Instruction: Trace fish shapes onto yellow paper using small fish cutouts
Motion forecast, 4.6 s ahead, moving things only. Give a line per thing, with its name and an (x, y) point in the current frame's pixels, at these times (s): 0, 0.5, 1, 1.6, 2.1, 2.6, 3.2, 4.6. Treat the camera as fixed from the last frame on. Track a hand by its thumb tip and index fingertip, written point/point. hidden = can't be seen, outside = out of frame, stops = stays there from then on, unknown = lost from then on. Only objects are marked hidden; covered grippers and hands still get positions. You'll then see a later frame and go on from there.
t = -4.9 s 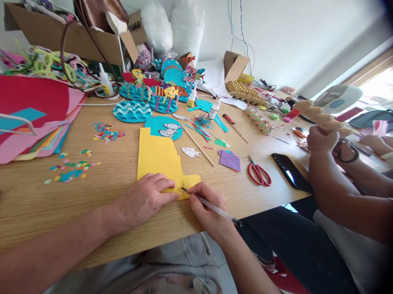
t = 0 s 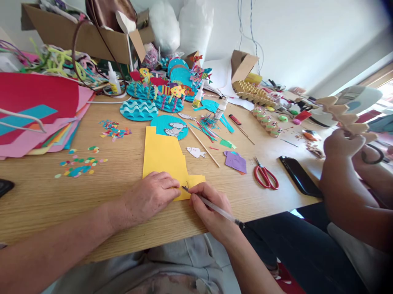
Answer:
clear ballpoint pen with black tip: (213, 206) (213, 206) (214, 208) (214, 207) (214, 207) (263, 219) (247, 221) (226, 179)
left hand: (175, 194)/(179, 197) (176, 194)/(179, 196) (175, 195)/(179, 197) (175, 194)/(179, 197) (175, 195)/(179, 197) (174, 194)/(179, 197) (161, 180)/(166, 181) (164, 147)/(171, 138)
right hand: (194, 196)/(189, 196) (194, 196)/(189, 196) (194, 196)/(189, 196) (195, 196)/(190, 196) (195, 196)/(191, 195) (238, 194)/(236, 192) (231, 203)/(225, 198) (215, 170)/(205, 168)

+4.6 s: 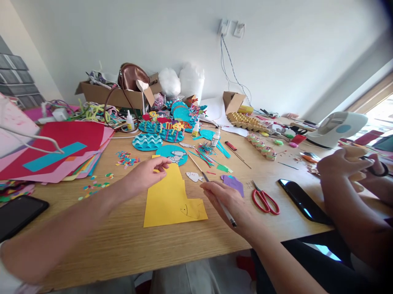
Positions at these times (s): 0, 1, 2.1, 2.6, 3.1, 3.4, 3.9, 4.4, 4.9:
clear ballpoint pen with black tip: (218, 200) (226, 215) stops
slender white paper fish cutout: (185, 145) (185, 145) (185, 145) (185, 145) (185, 145) (191, 144) (190, 145) (184, 146) (185, 131)
left hand: (166, 172)/(172, 165) (178, 161)/(177, 158) (178, 154)/(177, 150) (184, 149)/(184, 145) unknown
right hand: (208, 192)/(200, 191) (216, 204)/(208, 203) stops

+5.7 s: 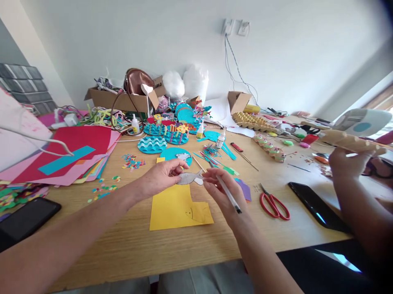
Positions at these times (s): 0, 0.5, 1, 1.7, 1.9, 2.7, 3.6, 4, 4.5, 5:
clear ballpoint pen with black tip: (225, 189) (228, 194) (217, 213) (217, 215) (219, 218) (218, 226) (223, 223) (218, 218) (223, 218) (201, 234)
slender white paper fish cutout: (188, 178) (190, 193) (178, 211) (170, 216) (167, 220) (169, 224) (167, 222) (167, 225) (169, 227) (166, 233)
left hand: (182, 179)/(189, 170) (181, 183)/(185, 180) (170, 195)/(173, 194) (164, 203)/(167, 197) (162, 209)/(166, 203) (162, 221)/(168, 215) (156, 221)/(162, 218) (157, 234)/(168, 207) (161, 233)/(171, 211) (164, 229)/(167, 210)
right hand: (205, 182)/(207, 174) (203, 184)/(206, 177) (199, 201)/(198, 206) (199, 205)/(197, 204) (204, 207)/(202, 207) (206, 220)/(202, 216) (209, 225)/(205, 211) (206, 227)/(202, 209) (212, 223)/(207, 209) (189, 230)/(183, 223)

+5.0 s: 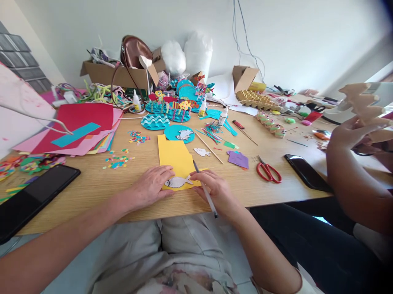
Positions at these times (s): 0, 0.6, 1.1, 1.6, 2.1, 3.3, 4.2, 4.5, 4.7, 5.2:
clear ballpoint pen with black tip: (204, 189) (191, 184) (188, 185) (187, 186) (187, 187) (187, 188) (207, 185) (196, 183) stops
left hand: (172, 189)/(174, 176) (159, 182)/(168, 187) (154, 178)/(167, 185) (158, 179)/(169, 187) (157, 180)/(170, 186) (166, 180)/(171, 188) (174, 183)/(180, 187) stops
right hand: (194, 186)/(189, 182) (184, 185)/(177, 181) (181, 185)/(174, 181) (181, 184)/(173, 182) (182, 184)/(174, 184) (180, 185)/(174, 184) (198, 182)/(193, 178) (188, 184)/(182, 179) stops

